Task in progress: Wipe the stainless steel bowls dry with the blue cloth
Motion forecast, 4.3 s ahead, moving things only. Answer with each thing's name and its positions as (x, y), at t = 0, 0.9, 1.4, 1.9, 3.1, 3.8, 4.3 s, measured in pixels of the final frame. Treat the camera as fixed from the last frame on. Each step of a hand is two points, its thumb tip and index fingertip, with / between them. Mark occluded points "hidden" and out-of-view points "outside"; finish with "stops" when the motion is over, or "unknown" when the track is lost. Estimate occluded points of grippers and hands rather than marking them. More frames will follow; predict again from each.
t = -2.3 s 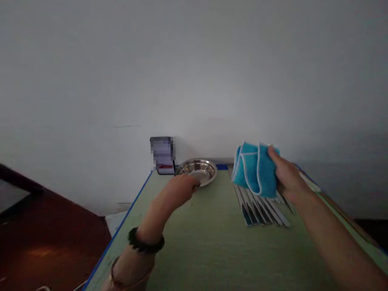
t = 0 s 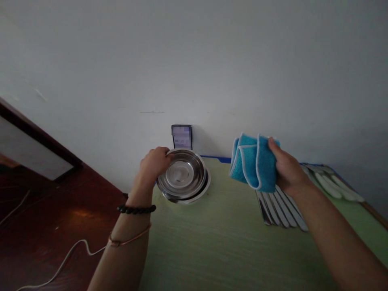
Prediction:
blue cloth with white trim: (255, 162) (303, 193) (340, 216) hidden (274, 192) (269, 190) (297, 162)
small stainless steel bowl: (181, 174) (248, 169) (253, 195) (247, 189) (253, 204) (251, 201) (274, 176)
left hand: (173, 155)/(170, 157) (223, 161)/(220, 163) (230, 188)/(227, 191) (235, 199)/(228, 182) (240, 205)/(236, 189) (238, 204)/(235, 187) (260, 157)/(248, 158)

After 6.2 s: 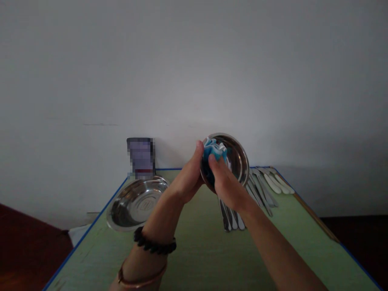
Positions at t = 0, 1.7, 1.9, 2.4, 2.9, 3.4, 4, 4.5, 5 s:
blue cloth with white trim: (215, 153) (202, 189) (200, 186) (206, 180) (204, 176) (212, 164) (215, 165) (208, 170) (214, 156)
small stainless steel bowl: (225, 163) (214, 161) (210, 160) (209, 158) (211, 151) (208, 150) (203, 148) (203, 156) (201, 144)
left hand: (204, 143)/(220, 143) (199, 143)/(202, 141) (191, 142)/(195, 141) (191, 143)/(194, 139) (187, 137)/(192, 132) unknown
right hand: (211, 157)/(203, 144) (197, 171)/(190, 167) (192, 178)/(190, 177) (201, 175)/(203, 183) (197, 184)/(190, 163) (202, 174)/(197, 154) (207, 169)/(204, 160) (201, 190)/(196, 168) (217, 158)/(215, 150)

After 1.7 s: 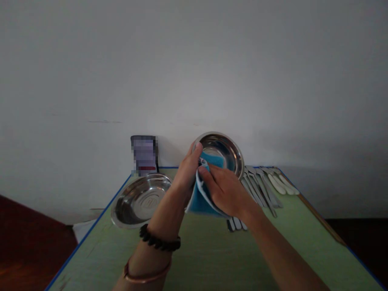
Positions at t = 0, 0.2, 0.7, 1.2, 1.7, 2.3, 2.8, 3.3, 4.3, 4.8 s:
blue cloth with white trim: (206, 188) (204, 185) (210, 179) (208, 174) (217, 163) (219, 164) (211, 168) (218, 155) (237, 151) (234, 153)
small stainless steel bowl: (218, 160) (214, 158) (213, 156) (215, 150) (212, 148) (208, 146) (206, 154) (206, 142) (226, 157) (222, 170)
left hand: (203, 141)/(206, 140) (195, 140)/(199, 139) (195, 142)/(198, 137) (191, 135)/(196, 130) unknown
right hand: (201, 170)/(193, 165) (197, 177)/(194, 176) (205, 174)/(207, 182) (201, 183)/(194, 161) (207, 173)/(201, 153) (211, 168)/(208, 159) (205, 189)/(199, 166) (221, 157)/(219, 149) (239, 151)/(243, 152) (237, 151)/(241, 155)

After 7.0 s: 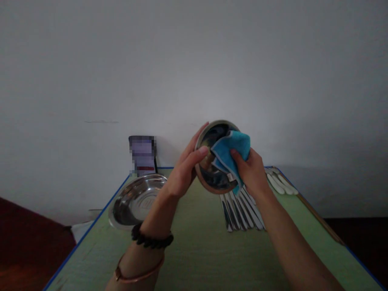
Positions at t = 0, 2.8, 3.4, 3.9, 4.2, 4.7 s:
blue cloth with white trim: (231, 155) (230, 173) (236, 166) (221, 181) (226, 183) (221, 180)
small stainless steel bowl: (219, 157) (210, 163) (220, 179) (218, 176) (218, 179) (215, 179)
left hand: (205, 149)/(210, 126) (195, 145)/(206, 150) (205, 153)/(213, 160) (202, 155)/(215, 159) (203, 154)/(214, 162) (201, 156)/(210, 161)
right hand: (233, 150)/(232, 153) (216, 213)/(205, 175) (237, 159)/(241, 173) (234, 224)/(217, 183) (235, 173)/(229, 176) (237, 176)/(223, 178)

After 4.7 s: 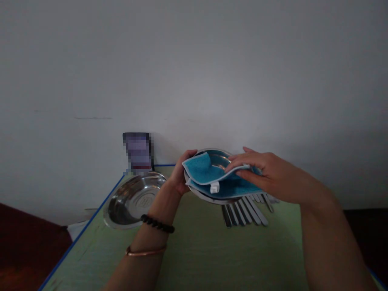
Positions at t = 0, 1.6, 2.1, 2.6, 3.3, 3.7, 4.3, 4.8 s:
blue cloth with white trim: (219, 176) (215, 173) (217, 178) (217, 169) (215, 168) (212, 174) (225, 176) (221, 187)
small stainless steel bowl: (213, 175) hidden (209, 172) (206, 170) (202, 166) (206, 172) (207, 182) (206, 180)
right hand: (236, 172)/(222, 174) (225, 190)/(220, 186) (236, 190)/(217, 186) (229, 172)/(222, 160) (237, 174)/(226, 166) (221, 191)/(212, 181) (240, 156)/(235, 158) (235, 174)/(230, 173)

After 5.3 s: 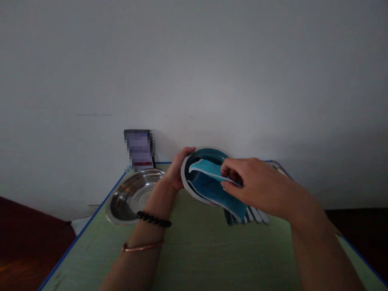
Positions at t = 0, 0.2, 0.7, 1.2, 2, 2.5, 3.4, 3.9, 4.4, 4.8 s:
blue cloth with white trim: (218, 184) (217, 184) (216, 173) (251, 139) (216, 159) (212, 168) (215, 156) (210, 162) (247, 150) (218, 141)
small stainless steel bowl: (209, 176) (209, 176) (206, 168) (207, 169) (201, 158) (203, 162) (201, 156) (199, 159) (203, 167) (223, 161)
left hand: (197, 150)/(201, 159) (196, 151)/(198, 159) (191, 148)/(195, 156) (193, 147)/(201, 153) (184, 140)/(190, 144) (188, 142)/(194, 147) (181, 142)/(189, 144) (181, 141)/(188, 146) (191, 144)/(198, 150) (204, 138)/(215, 140)
right hand: (225, 183)/(225, 183) (223, 200)/(226, 198) (225, 196)/(217, 185) (263, 136)/(259, 128) (226, 180)/(210, 152) (224, 177)/(218, 176) (231, 170)/(218, 144) (225, 177)/(216, 163) (254, 141)/(253, 155) (207, 158)/(207, 141)

